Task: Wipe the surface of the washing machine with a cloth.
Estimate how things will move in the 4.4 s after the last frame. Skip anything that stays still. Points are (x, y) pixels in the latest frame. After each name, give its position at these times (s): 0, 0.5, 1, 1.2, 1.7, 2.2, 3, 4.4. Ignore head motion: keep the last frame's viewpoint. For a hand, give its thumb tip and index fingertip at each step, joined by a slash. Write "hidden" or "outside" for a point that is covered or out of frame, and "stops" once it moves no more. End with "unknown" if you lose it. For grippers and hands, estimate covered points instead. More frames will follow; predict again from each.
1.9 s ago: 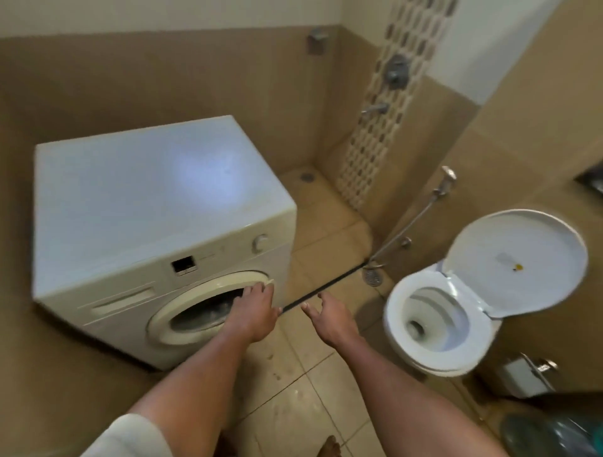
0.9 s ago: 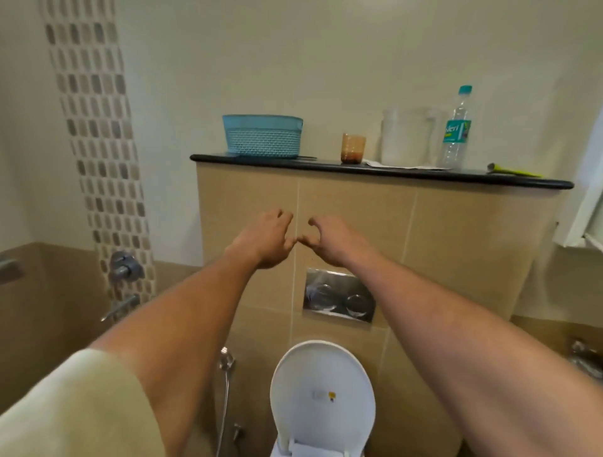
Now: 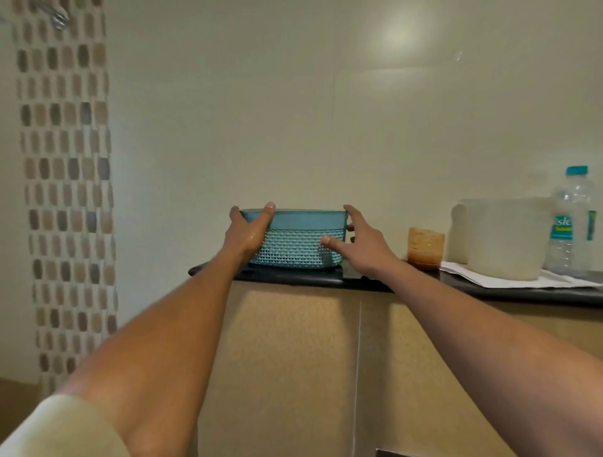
teal plastic basket: (294, 238) (235, 265) hidden hidden hidden hidden hidden hidden
left hand: (271, 203)/(234, 206) (134, 170)/(137, 221) unknown
right hand: (321, 239)/(346, 205) (296, 273)/(325, 199) unknown

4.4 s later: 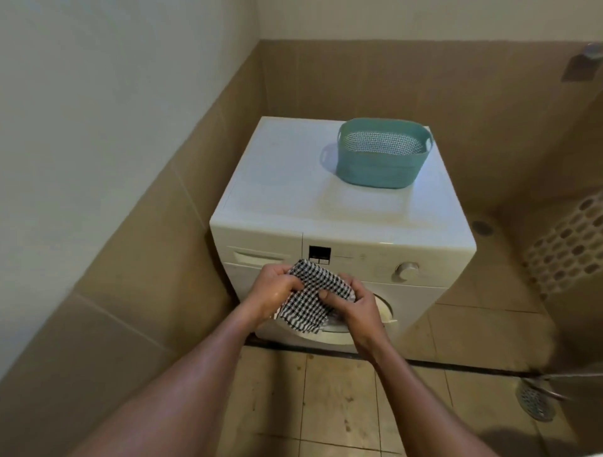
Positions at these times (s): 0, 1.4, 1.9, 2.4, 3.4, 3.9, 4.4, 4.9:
black and white checkered cloth: (311, 296) (258, 262) (251, 264) (259, 261) (239, 243) (283, 262) (234, 245) (293, 236)
left hand: (297, 284)/(308, 281) (221, 254)/(223, 247) (207, 249)/(197, 229) (209, 250)/(201, 232) (194, 264)/(217, 243) (231, 266)/(224, 239) (218, 271)/(202, 241) (274, 273)/(272, 239)
right hand: (324, 296)/(332, 285) (238, 269)/(236, 250) (235, 263)/(241, 248) (229, 271)/(248, 252) (232, 271)/(218, 257) (269, 276)/(272, 257) (223, 271)/(212, 251) (273, 260)/(274, 236)

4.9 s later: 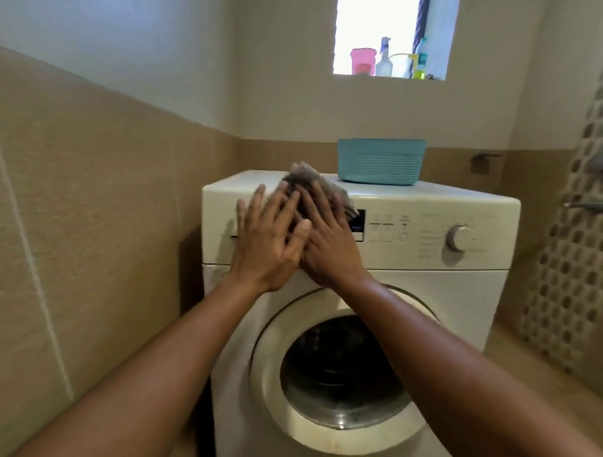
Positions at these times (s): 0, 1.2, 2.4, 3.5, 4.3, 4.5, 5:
black and white checkered cloth: (318, 190) (481, 200) (413, 186) (217, 158) (379, 132) (405, 85) (397, 112)
left hand: (303, 220)/(294, 187) (357, 238)/(332, 207) (317, 164)/(305, 167) (208, 182)/(201, 189) (354, 125)/(350, 131) (385, 78)/(388, 87) (386, 111)/(366, 124)
right hand: (289, 234)/(292, 194) (456, 211)/(488, 181) (396, 172)/(413, 176) (213, 162)/(208, 162) (394, 134)/(388, 147) (424, 84)/(411, 107) (405, 103)/(406, 111)

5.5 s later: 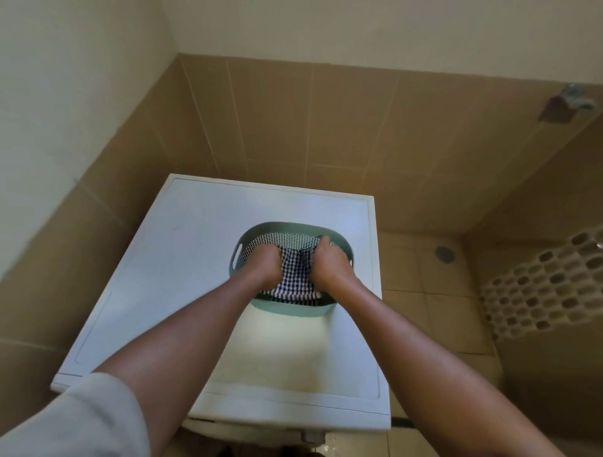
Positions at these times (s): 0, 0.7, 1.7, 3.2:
teal plastic basket: (291, 269) (293, 270) outside hidden
black and white checkered cloth: (296, 275) (295, 278) outside hidden
left hand: (268, 272)/(277, 269) (236, 266)/(226, 262) outside unknown
right hand: (323, 269)/(324, 244) (350, 281)/(353, 290) unknown

